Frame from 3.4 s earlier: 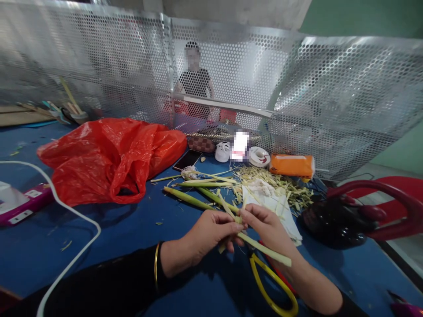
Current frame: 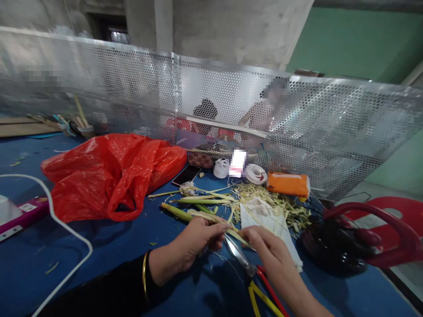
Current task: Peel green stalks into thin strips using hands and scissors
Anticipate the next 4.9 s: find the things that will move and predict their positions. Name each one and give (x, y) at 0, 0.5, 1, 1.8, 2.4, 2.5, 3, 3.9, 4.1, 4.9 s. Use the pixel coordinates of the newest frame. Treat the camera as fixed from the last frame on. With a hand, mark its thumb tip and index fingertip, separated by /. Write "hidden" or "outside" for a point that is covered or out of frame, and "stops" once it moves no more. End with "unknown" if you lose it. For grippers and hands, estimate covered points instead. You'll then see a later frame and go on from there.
pale green stalk strips: (228, 228) (233, 245) (234, 240) (236, 251) (237, 261) (237, 262) (239, 269) (235, 262) (234, 260) (233, 231)
left hand: (233, 225)/(229, 234) (240, 239)/(236, 254) (236, 237)/(235, 244) (239, 249)/(235, 256) (244, 252)/(238, 271) (246, 257)/(237, 274) (244, 277)/(244, 287) (238, 251)/(234, 259) (237, 252)/(233, 258) (237, 237)/(237, 233)
right hand: (245, 231)/(239, 245) (238, 234)/(237, 239) (236, 235)/(237, 240) (238, 231)/(242, 241) (233, 240)/(236, 252) (232, 242)/(237, 253) (233, 243)/(239, 255) (241, 244)/(241, 255) (243, 242)/(243, 255) (237, 252)/(234, 253)

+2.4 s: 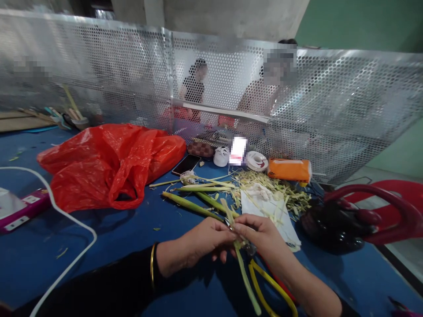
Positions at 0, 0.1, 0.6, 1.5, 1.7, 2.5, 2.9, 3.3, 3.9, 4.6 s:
pale green stalk strips: (237, 242) (237, 244) (238, 249) (235, 244) (234, 242) (232, 215) (234, 219) (233, 218) (233, 214) (226, 221)
left hand: (244, 234)/(237, 251) (246, 239)/(237, 254) (244, 257)/(244, 264) (238, 233)/(234, 240) (237, 234)/(233, 240) (236, 221)/(236, 217) (238, 224)/(240, 220) (238, 222)/(237, 218) (230, 214)/(229, 212) (229, 205)/(226, 205)
right hand: (233, 223)/(235, 234) (231, 225)/(236, 235) (233, 227)/(239, 237) (240, 227)/(241, 237) (243, 225)/(242, 237) (236, 235)/(233, 235) (229, 230)/(224, 233) (228, 234)/(228, 246) (245, 214)/(244, 216) (236, 235)/(222, 232)

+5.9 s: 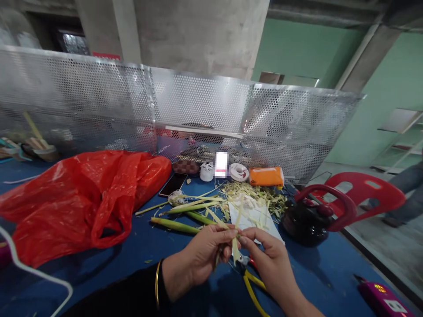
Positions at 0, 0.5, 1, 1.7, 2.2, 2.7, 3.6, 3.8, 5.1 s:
pale green stalk strips: (235, 241) (233, 238) (236, 238) (239, 253) (240, 260) (235, 239) (233, 229) (233, 230) (230, 224)
left hand: (240, 232)/(240, 234) (238, 232)/(236, 232) (240, 227)/(243, 239) (243, 249)/(243, 256) (243, 263)/(242, 275) (235, 225)/(238, 236) (236, 233)/(238, 230) (240, 236)/(242, 234) (231, 227)/(233, 220)
right hand: (240, 235)/(239, 248) (240, 237)/(237, 238) (246, 229)/(242, 234) (248, 229)/(247, 222) (237, 243)/(237, 250) (257, 230)/(251, 230) (233, 260)/(219, 246) (226, 265)/(217, 258) (226, 263)/(223, 256)

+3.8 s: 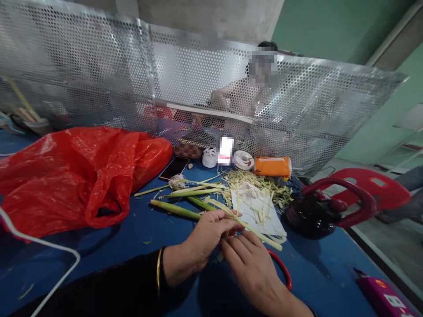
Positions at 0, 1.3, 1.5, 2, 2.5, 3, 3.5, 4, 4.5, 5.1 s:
pale green stalk strips: (236, 218) (233, 213) (235, 215) (237, 220) (240, 242) (242, 242) (235, 229) (235, 224) (235, 222) (236, 226)
left hand: (243, 226)/(245, 223) (234, 216)/(237, 209) (240, 220)/(240, 215) (237, 222)/(239, 219) (246, 236)/(244, 246) (247, 246)/(244, 258) (241, 233)/(243, 244) (241, 229)/(245, 229) (245, 227)/(245, 227) (244, 229)/(245, 226)
right hand: (227, 252)/(216, 245) (227, 251)/(223, 244) (229, 237)/(225, 242) (227, 238)/(228, 257) (259, 227)/(253, 224) (252, 232)/(254, 242) (244, 240)/(237, 237) (242, 239)/(232, 233) (237, 249)/(224, 238) (242, 233)/(242, 242)

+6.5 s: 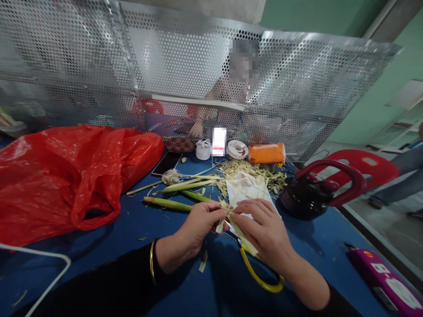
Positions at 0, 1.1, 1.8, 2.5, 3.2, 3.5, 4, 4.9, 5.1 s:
pale green stalk strips: (228, 214) (232, 214) (231, 211) (234, 211) (232, 212) (233, 212) (233, 214) (236, 231) (240, 236)
left hand: (235, 213)/(235, 216) (235, 222)/(234, 218) (233, 214)/(231, 218) (235, 217)/(235, 219) (234, 214)/(234, 216) (235, 216)/(234, 216) (236, 218)/(237, 218) (229, 232)/(228, 243) (229, 239)/(234, 250)
right hand: (241, 220)/(230, 219) (235, 215)/(240, 228) (245, 217)/(241, 213) (249, 206)/(246, 209) (240, 212)/(242, 219) (240, 212)/(242, 220) (242, 216)/(243, 223) (237, 219)/(237, 224) (241, 215)/(243, 223)

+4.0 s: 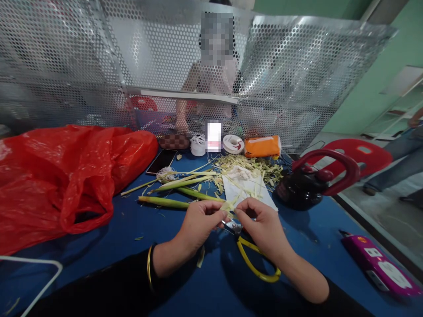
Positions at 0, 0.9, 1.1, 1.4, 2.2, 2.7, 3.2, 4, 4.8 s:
pale green stalk strips: (228, 210) (232, 225) (235, 230) (236, 233) (235, 223) (233, 219) (235, 230) (238, 241) (236, 223)
left hand: (231, 213)/(232, 213) (224, 227)/(224, 238) (225, 234)/(230, 244) (226, 241)/(233, 249) (238, 230)/(236, 233) (238, 229)/(238, 232) (232, 239)/(235, 246) (242, 250)/(238, 253) (240, 225)/(236, 232)
right hand: (237, 210)/(238, 217) (232, 214)/(233, 219) (236, 210)/(238, 217) (237, 208)/(238, 217) (241, 203)/(238, 203) (231, 217)/(232, 215) (232, 217)/(233, 218) (224, 223)/(232, 227) (244, 198)/(243, 196)

